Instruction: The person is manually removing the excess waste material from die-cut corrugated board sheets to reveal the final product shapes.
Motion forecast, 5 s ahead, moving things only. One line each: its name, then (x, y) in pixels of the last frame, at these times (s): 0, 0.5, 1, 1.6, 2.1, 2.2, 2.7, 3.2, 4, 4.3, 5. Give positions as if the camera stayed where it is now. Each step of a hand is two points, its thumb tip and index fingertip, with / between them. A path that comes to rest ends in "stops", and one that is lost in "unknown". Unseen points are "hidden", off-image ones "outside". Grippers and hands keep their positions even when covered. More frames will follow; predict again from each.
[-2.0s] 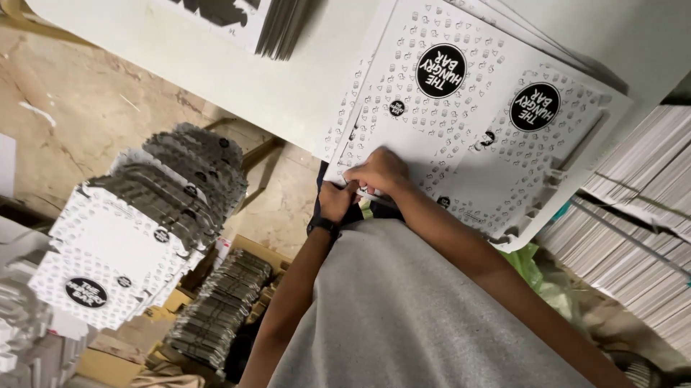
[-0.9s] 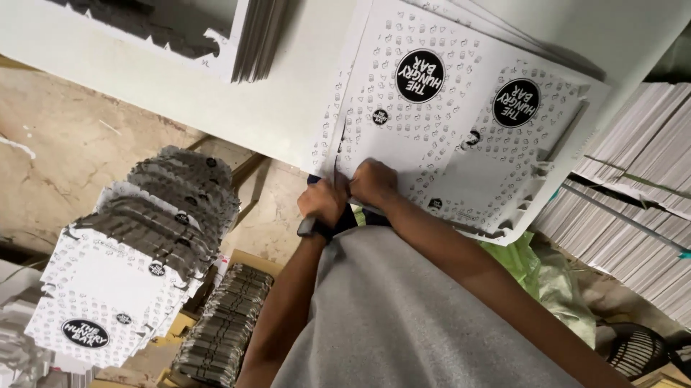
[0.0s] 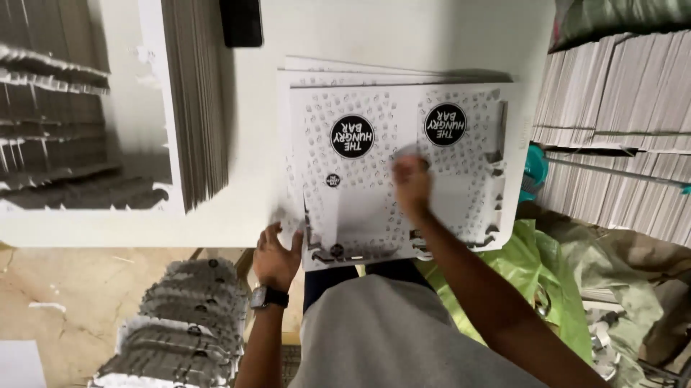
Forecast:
bundle of white cardboard waste frames: (402, 172) (402, 172) (414, 170) (416, 177) (414, 167) (413, 170) (430, 183) (425, 182) (402, 171) (397, 169) (397, 162)
left hand: (304, 232)/(284, 226) (387, 135)/(334, 102) (362, 137)/(331, 104) (396, 181)/(363, 125) (396, 181)/(365, 122) (392, 184)/(366, 121) (404, 194)/(369, 134) (400, 188)/(369, 136) (310, 135)/(299, 136) (311, 133)/(301, 142) (313, 139)/(309, 157)
right hand: (384, 166)/(388, 167) (399, 127)/(408, 129) (388, 153)/(398, 160) (413, 109)/(401, 138) (411, 122)/(399, 149) (410, 122)/(394, 148) (433, 149)/(419, 182) (419, 152)/(407, 167) (397, 134)/(406, 131) (314, 159)/(320, 165) (327, 147)/(332, 162)

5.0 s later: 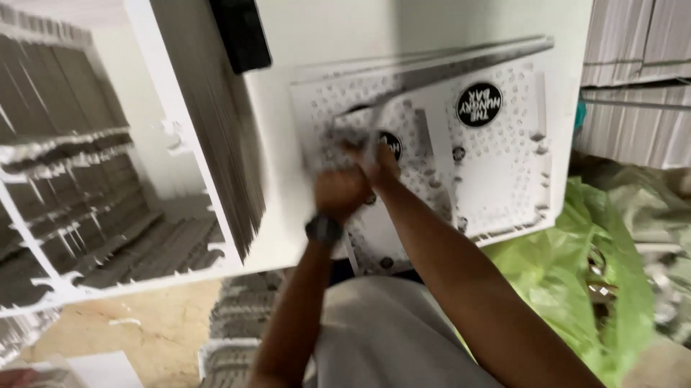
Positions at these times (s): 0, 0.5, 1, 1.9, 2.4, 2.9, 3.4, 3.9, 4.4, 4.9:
bundle of white cardboard waste frames: (444, 167) (447, 173) (447, 172) (483, 177) (454, 173) (447, 172) (459, 177) (453, 177) (456, 182) (459, 180)
left hand: (349, 157)/(348, 176) (343, 164)/(356, 174) (336, 164)/(348, 198) (380, 191)/(370, 204) (423, 229)/(415, 180) (454, 247)/(427, 187) (450, 245)/(425, 188) (446, 240)/(422, 189) (422, 239)/(426, 190) (430, 241)/(430, 190)
right hand: (358, 150)/(365, 165) (353, 202)/(368, 210) (356, 201)/(371, 206) (354, 201)/(369, 209) (460, 246)/(451, 260) (456, 233)/(438, 247) (462, 235)/(450, 255) (454, 233)/(446, 250) (446, 242)/(456, 233) (444, 241)/(464, 226)

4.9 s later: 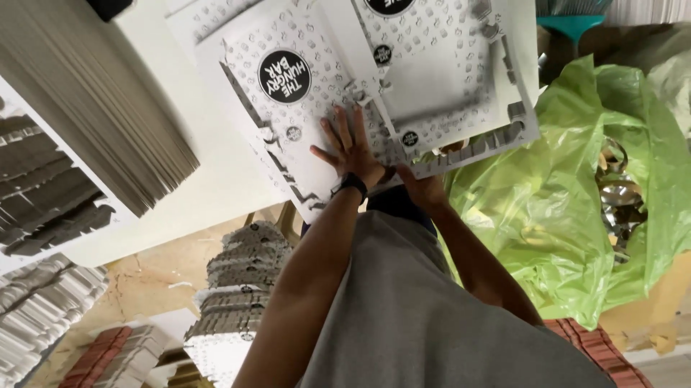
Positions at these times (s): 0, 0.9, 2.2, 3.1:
bundle of white cardboard waste frames: (370, 88) (358, 92) (359, 99) (387, 125)
left hand: (371, 170)/(354, 111) (279, 163)/(265, 129) (273, 169)/(261, 142) (267, 207)/(264, 174)
right hand: (388, 167)/(410, 146) (406, 164)/(406, 173) (490, 42)/(472, 12) (581, 85)/(564, 43)

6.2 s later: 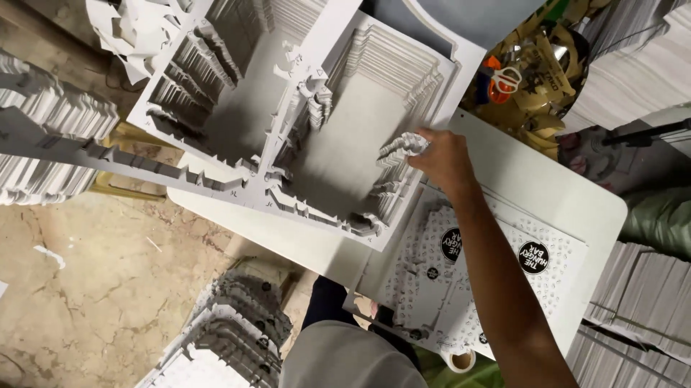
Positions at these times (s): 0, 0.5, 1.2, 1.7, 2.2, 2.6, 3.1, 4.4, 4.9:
bundle of white cardboard waste frames: (299, 70) (306, 79) (303, 97) (306, 94) (313, 98) stops
single thin white cardboard waste frame: (441, 302) (441, 302) (441, 302) (441, 302) (441, 302) (473, 290) (444, 271) (456, 297) (439, 287)
right hand: (411, 161)/(417, 133) (402, 160)/(409, 133) (402, 163)/(410, 140) (399, 162)/(407, 141) (519, 231)/(541, 216) (493, 386)/(494, 386) (410, 332)/(416, 329) outside outside

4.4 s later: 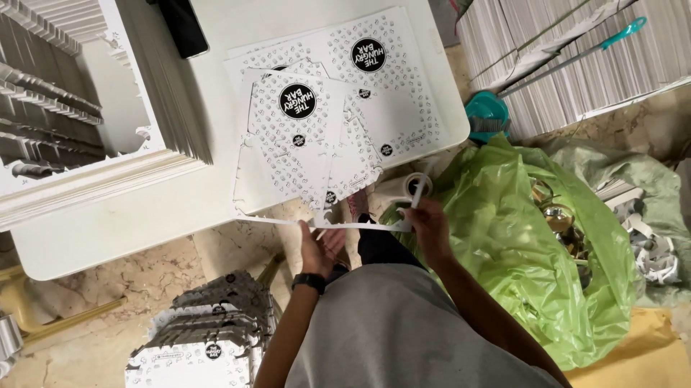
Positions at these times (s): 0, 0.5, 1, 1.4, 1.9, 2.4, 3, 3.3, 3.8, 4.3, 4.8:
single thin white cardboard waste frame: (333, 140) (325, 148) (322, 149) (323, 150) (319, 153) (318, 147) (316, 157) (320, 163) (324, 157) (316, 149) (357, 136)
left hand: (300, 218)/(322, 225) (318, 231)/(321, 231) (312, 237)/(316, 236) (316, 233)/(316, 231) (313, 227)/(311, 226) (329, 221)/(320, 237) (363, 234)/(354, 237) (345, 221)/(334, 236) (277, 223)/(280, 227) (254, 182)/(232, 169) (178, 160)/(125, 133)
right hand: (407, 207)/(410, 203) (417, 199)/(412, 197) (378, 223)/(380, 228) (446, 201)/(440, 204) (438, 164)/(470, 160) (388, 167)/(403, 154) (408, 107)/(416, 106) (401, 106)/(403, 96) (392, 113)/(398, 110) (399, 127)/(402, 127) (414, 17)/(413, 35)

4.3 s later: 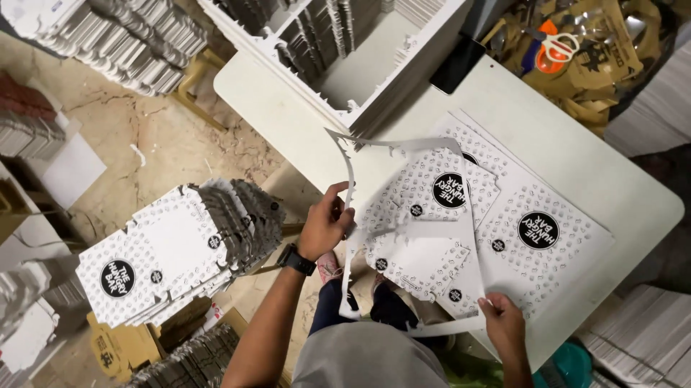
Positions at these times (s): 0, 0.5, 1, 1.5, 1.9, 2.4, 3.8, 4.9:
single thin white cardboard waste frame: (416, 228) (442, 259) outside outside outside outside outside outside
left hand: (352, 212)/(353, 189) (327, 185)/(326, 144) outside outside (237, 4)/outside (257, 26)/outside (334, 2)/outside outside
right hand: (482, 302)/(485, 303) (608, 256)/(588, 264) (608, 21)/(593, 35) unknown

